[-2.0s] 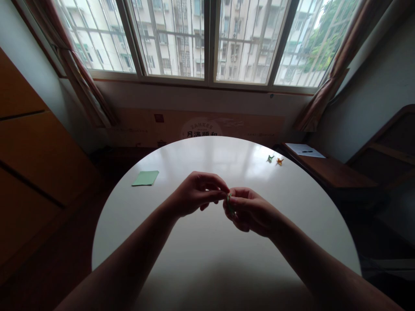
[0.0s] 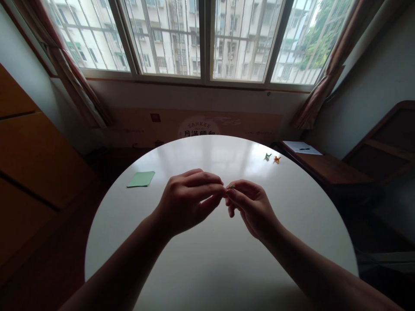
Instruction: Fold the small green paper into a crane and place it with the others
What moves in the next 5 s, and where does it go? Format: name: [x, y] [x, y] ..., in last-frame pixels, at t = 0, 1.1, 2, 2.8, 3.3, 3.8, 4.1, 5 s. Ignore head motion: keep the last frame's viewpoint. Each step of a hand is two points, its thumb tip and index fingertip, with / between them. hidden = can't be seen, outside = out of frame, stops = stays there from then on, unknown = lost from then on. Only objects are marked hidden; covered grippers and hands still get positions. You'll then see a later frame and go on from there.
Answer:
left hand: [223, 194]/[227, 196] [222, 182]/[221, 185] [222, 184]/[221, 187] [221, 187]/[220, 188] [220, 188]/[220, 188] [222, 184]/[221, 185] [223, 182]/[220, 183] [229, 189]/[223, 181]
right hand: [226, 192]/[226, 191] [231, 183]/[225, 185] [227, 183]/[223, 183] [223, 189]/[223, 185] [223, 190]/[223, 191] [229, 185]/[227, 186] [229, 186]/[228, 187] [231, 185]/[231, 187]

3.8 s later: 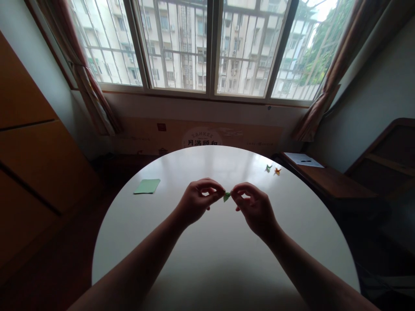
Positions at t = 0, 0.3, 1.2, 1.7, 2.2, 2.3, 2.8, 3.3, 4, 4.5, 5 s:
left hand: [227, 194]/[225, 195] [227, 192]/[224, 193] [233, 199]/[227, 191] [230, 196]/[228, 198] [230, 202]/[227, 204] [229, 202]/[226, 203] [229, 197]/[226, 202] [227, 197]/[222, 202] [227, 203]/[223, 207] [226, 201]/[222, 205] [227, 198]/[225, 201]
right hand: [232, 195]/[230, 195] [232, 196]/[231, 197] [234, 195]/[234, 197] [237, 185]/[226, 193] [232, 192]/[234, 191] [231, 194]/[234, 192] [229, 194]/[230, 186] [229, 197]/[230, 189] [229, 202]/[227, 190] [230, 200]/[229, 188] [229, 194]/[230, 198]

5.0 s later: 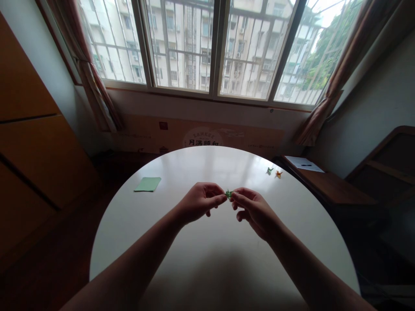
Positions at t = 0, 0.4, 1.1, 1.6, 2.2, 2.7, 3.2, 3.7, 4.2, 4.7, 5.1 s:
small green paper crane: [228, 195] [229, 198] [225, 190] [225, 193] [229, 186] [275, 173] stops
left hand: [229, 199]/[226, 202] [231, 201]/[225, 205] [226, 194]/[222, 198] [228, 199]/[225, 202] [206, 182]/[208, 186] [210, 182]/[211, 186] [215, 180]/[215, 184] [216, 183]/[215, 187] [215, 183]/[214, 187] [215, 184]/[214, 187] [212, 184]/[212, 187]
right hand: [231, 195]/[232, 199] [232, 196]/[232, 200] [234, 189]/[231, 187] [229, 195]/[229, 198] [235, 187]/[234, 189] [281, 172]/[280, 172] [282, 171]/[281, 171] [284, 169]/[284, 167] [281, 168]/[281, 165] [290, 163]/[291, 159] [281, 192]/[279, 181]

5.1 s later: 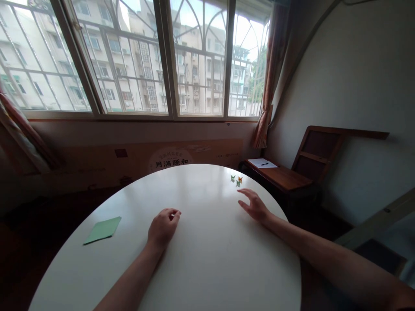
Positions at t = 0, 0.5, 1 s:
left hand: [177, 212]/[178, 214] [172, 232]/[169, 223] unknown
right hand: [239, 201]/[237, 191] [222, 228]/[223, 216] [226, 228]/[226, 221]

